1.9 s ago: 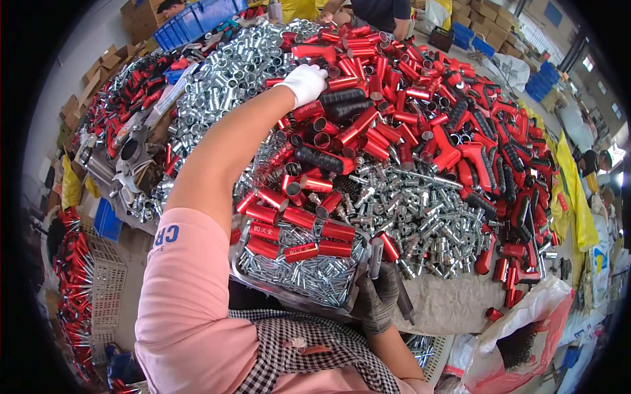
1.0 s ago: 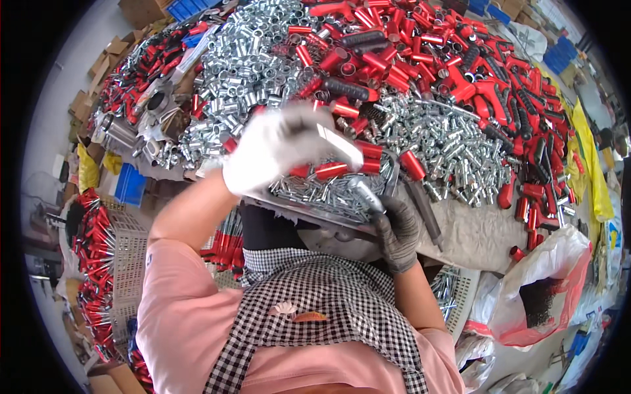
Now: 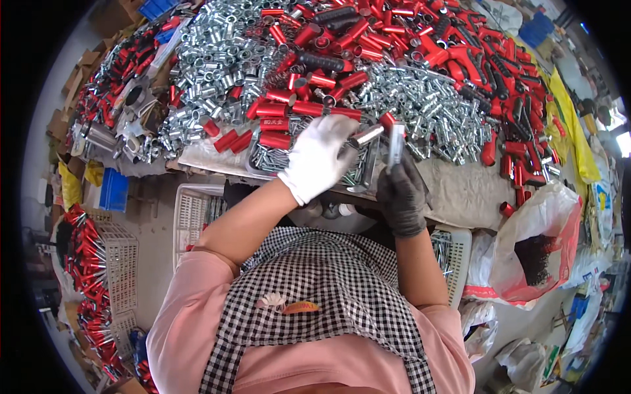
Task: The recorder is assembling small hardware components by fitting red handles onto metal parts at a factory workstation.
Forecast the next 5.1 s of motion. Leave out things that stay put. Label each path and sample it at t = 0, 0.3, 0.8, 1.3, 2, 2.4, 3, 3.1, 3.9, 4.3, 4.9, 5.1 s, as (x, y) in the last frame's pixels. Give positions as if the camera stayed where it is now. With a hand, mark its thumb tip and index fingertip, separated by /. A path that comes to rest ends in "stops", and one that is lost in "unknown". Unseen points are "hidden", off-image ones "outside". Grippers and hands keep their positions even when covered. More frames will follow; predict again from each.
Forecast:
dark steel barrel with silver end: (395, 158) (403, 184) (392, 185) (378, 193) (363, 214) (382, 208) (385, 211) (382, 215) (374, 212) (373, 202) (376, 183) (377, 178)
short silver tube: (368, 136) (381, 119) (377, 122) (356, 151) (341, 187) (353, 186) (355, 200) (352, 204) (362, 207) (356, 194) (365, 177) (365, 172)
small steel plug: hidden hidden hidden hidden (305, 172) (299, 164) (329, 191) (335, 198) hidden hidden hidden hidden
left hand: (350, 152)/(355, 124) (373, 141)/(376, 117) (375, 146)/(371, 122) (342, 140)/(349, 131) (314, 178)/(305, 162) (303, 172)/(300, 154) (314, 205)/(320, 192) (328, 216)/(337, 198) (354, 216)/(349, 201) (346, 199)/(341, 187) (354, 178)/(345, 169) (355, 169)/(347, 162)
right hand: (394, 165)/(384, 157) (400, 196)/(396, 181) (384, 198)/(380, 189) (372, 205)/(371, 189) (355, 230)/(355, 196) (373, 221)/(377, 196) (373, 220)/(371, 202) (365, 224)/(366, 200) (352, 224)/(360, 186) (354, 213)/(364, 172) (357, 190)/(364, 156) (361, 184)/(367, 159)

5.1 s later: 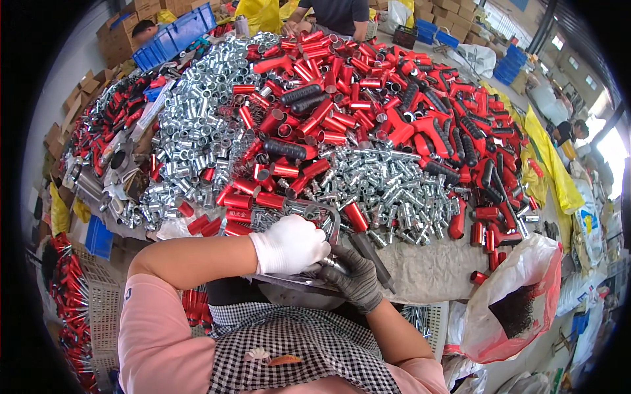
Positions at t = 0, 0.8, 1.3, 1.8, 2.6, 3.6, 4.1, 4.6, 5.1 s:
dark steel barrel with silver end: (338, 266) (335, 262) (337, 260) (349, 247) (324, 301) (319, 320) (324, 319) (321, 313) (354, 308)
short silver tube: (326, 261) (314, 249) (315, 247) (334, 232) (307, 289) hidden hidden hidden hidden
small steel plug: hidden (302, 239) (300, 235) (327, 223) hidden hidden hidden hidden hidden
long slotted steel tube: hidden hidden (380, 98) (287, 160) (279, 275) (279, 307) (284, 305) (289, 302) (328, 289)
left hand: (315, 260)/(308, 253) (384, 106)/(386, 96) (365, 102)/(368, 97) (300, 194)/(302, 159) (263, 267)/(261, 248) (267, 283)/(276, 301) (270, 284)/(277, 292) (285, 286)/(292, 302) (319, 255)/(320, 244)
right hand: (322, 273)/(329, 246) (326, 267)/(327, 253) (324, 263)/(325, 249) (344, 258)/(344, 245) (309, 306)/(316, 290) (299, 329)/(302, 298) (304, 328)/(311, 295) (294, 321)/(300, 295) (335, 313)/(345, 292)

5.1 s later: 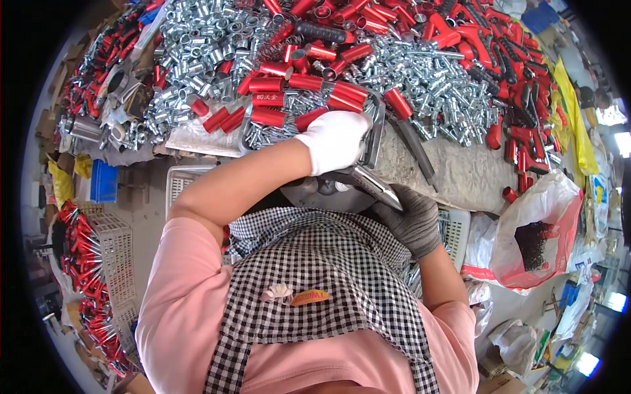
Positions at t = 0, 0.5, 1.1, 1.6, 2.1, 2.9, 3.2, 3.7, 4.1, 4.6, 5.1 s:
dark steel barrel with silver end: (396, 205) (395, 205) (383, 206) (380, 207) (365, 213) (359, 226) (364, 221) (376, 215) (378, 205) (367, 207) (347, 215)
long slotted steel tube: (369, 182) (366, 183) (341, 184) (339, 188) (339, 202) (329, 213) (330, 208) (344, 178) (358, 165) (348, 164) (335, 184)
small steel pin: hidden (347, 126) (321, 149) (330, 165) (340, 182) hidden hidden hidden hidden hidden hidden
red cylindrical sleeve: (311, 118) (311, 118) (311, 118) (311, 118) (311, 118) (311, 118) (311, 118) (314, 111) (317, 107) (298, 81) (316, 149)
left hand: (361, 142)/(360, 131) (347, 125)/(356, 117) (318, 126)/(323, 134) (305, 134)/(313, 138) (332, 167)/(334, 173) (327, 229)/(327, 205) (330, 222)/(330, 195) (330, 109)/(333, 96) (312, 105)/(317, 78) (300, 92)/(300, 62) (310, 153)/(326, 116)
right hand: (377, 210)/(386, 186) (376, 211)/(388, 186) (364, 214)/(374, 182) (355, 219)/(368, 180) (336, 226)/(342, 186) (336, 232)/(342, 200) (345, 225)/(350, 196) (366, 222)/(364, 189) (367, 210)/(365, 179) (361, 213)/(350, 182) (349, 213)/(323, 187)

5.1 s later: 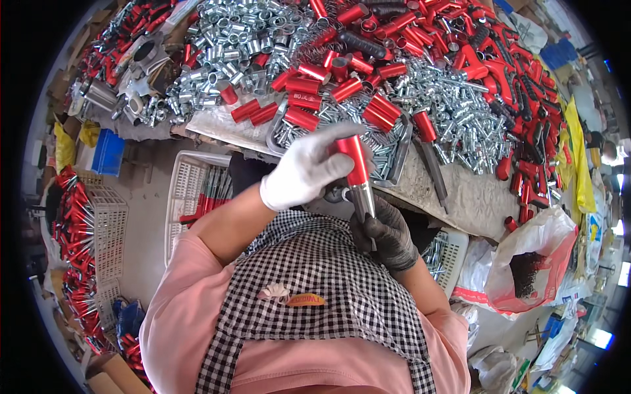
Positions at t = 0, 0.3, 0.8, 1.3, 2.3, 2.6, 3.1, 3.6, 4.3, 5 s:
dark steel barrel with silver end: (370, 227) (344, 224) (300, 239) (299, 240) (296, 232) (297, 228) (300, 223) hidden hidden hidden
long slotted steel tube: (362, 195) (339, 182) (302, 210) (314, 211) hidden hidden hidden hidden hidden hidden
red cylindrical sleeve: (352, 160) (332, 142) (302, 177) (323, 186) (317, 171) (316, 167) (316, 160) (321, 152) (322, 152) (327, 171)
dark coil spring: hidden hidden hidden hidden hidden hidden hidden hidden (415, 75) (414, 90)
left hand: (350, 162)/(364, 129) (326, 135)/(344, 104) (318, 183)/(330, 182) (337, 215)/(334, 216) (334, 199)/(328, 198) (333, 195)/(328, 195) (335, 184)/(328, 191) (338, 175)/(333, 181) (338, 173)/(335, 178) (344, 194)/(336, 200)
right hand: (374, 225)/(348, 196) (342, 215)/(325, 189) (342, 205)/(338, 189) (331, 179)/(321, 152) (384, 79)/(386, 54) (376, 77)/(381, 56) (375, 75)/(373, 47) (370, 70)/(371, 56) (418, 90)/(412, 61) (417, 104)/(417, 86)

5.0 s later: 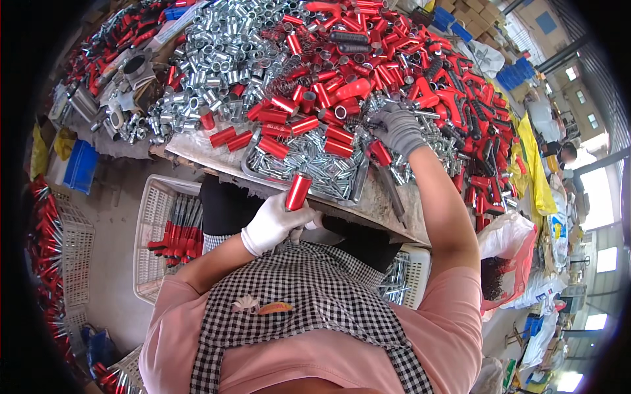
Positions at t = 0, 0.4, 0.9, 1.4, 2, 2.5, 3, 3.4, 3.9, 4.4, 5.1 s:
long slotted steel tube: hidden hidden hidden hidden hidden hidden hidden (276, 204) (280, 229) (273, 234) (262, 242)
red cylindrical sleeve: (298, 192) (297, 195) (296, 198) (292, 190) (301, 201) (295, 192) (289, 198) (296, 200) (302, 226) (306, 227) (301, 242)
dark coil spring: (373, 121) (376, 123) (372, 121) (374, 114) (318, 192) (310, 184) (304, 190) (328, 196) (326, 224) hidden hidden
red and black pistol-grip handle: (354, 90) (354, 90) (354, 90) (354, 90) (354, 90) (348, 92) (416, 115) (382, 198) (357, 239) (350, 235) (356, 224)
left hand: (313, 212)/(306, 218) (314, 213)/(306, 221) (314, 216)/(305, 223) (303, 210)/(295, 213) (306, 217)/(302, 204) (298, 210)/(295, 197) (294, 212)/(291, 194) (285, 206)/(283, 194) (290, 250)/(285, 236) (288, 232)/(282, 221) (280, 268)/(276, 260)
right hand: (376, 134)/(376, 117) (379, 128)/(382, 119) (370, 124)/(372, 116) (376, 120)/(373, 112) (323, 201)/(317, 187) (344, 77)/(351, 86) (416, 138)/(410, 101) (374, 213)/(364, 184) (352, 247)/(338, 221) (337, 245)/(324, 221) (340, 246)/(319, 236)

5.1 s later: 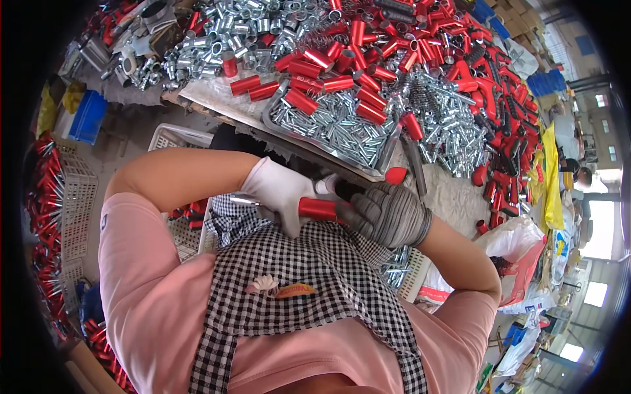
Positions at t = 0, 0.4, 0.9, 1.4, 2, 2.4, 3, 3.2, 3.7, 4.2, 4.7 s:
long slotted steel tube: (276, 204) hidden hidden hidden hidden (300, 184) hidden hidden hidden hidden hidden
red cylindrical sleeve: (318, 209) (324, 203) (336, 179) (335, 165) (319, 205) (323, 192) (314, 219) (324, 206) (330, 213) (334, 204) (331, 213)
red and black pistol-grip handle: (380, 197) (382, 198) (374, 205) (376, 190) (387, 193) (365, 211) (345, 231) (363, 222) (371, 228) (375, 223) (369, 232)
left hand: (292, 234)/(288, 224) (303, 223)/(300, 211) (314, 168)/(314, 160) (319, 168)/(323, 149) (301, 208)/(296, 206) (306, 180)/(296, 174) (293, 213)/(290, 211) (314, 210)/(303, 202) (313, 218)/(303, 210) (315, 196)/(306, 190) (314, 223)/(306, 214)
right hand: (359, 218)/(340, 205) (363, 219)/(347, 205) (368, 209)/(349, 182) (364, 204)/(359, 173) (360, 218)/(346, 212) (353, 231)/(349, 191) (339, 244)/(326, 221) (353, 230)/(353, 204) (359, 230)/(354, 209) (361, 231)/(360, 201) (368, 233)/(356, 218)

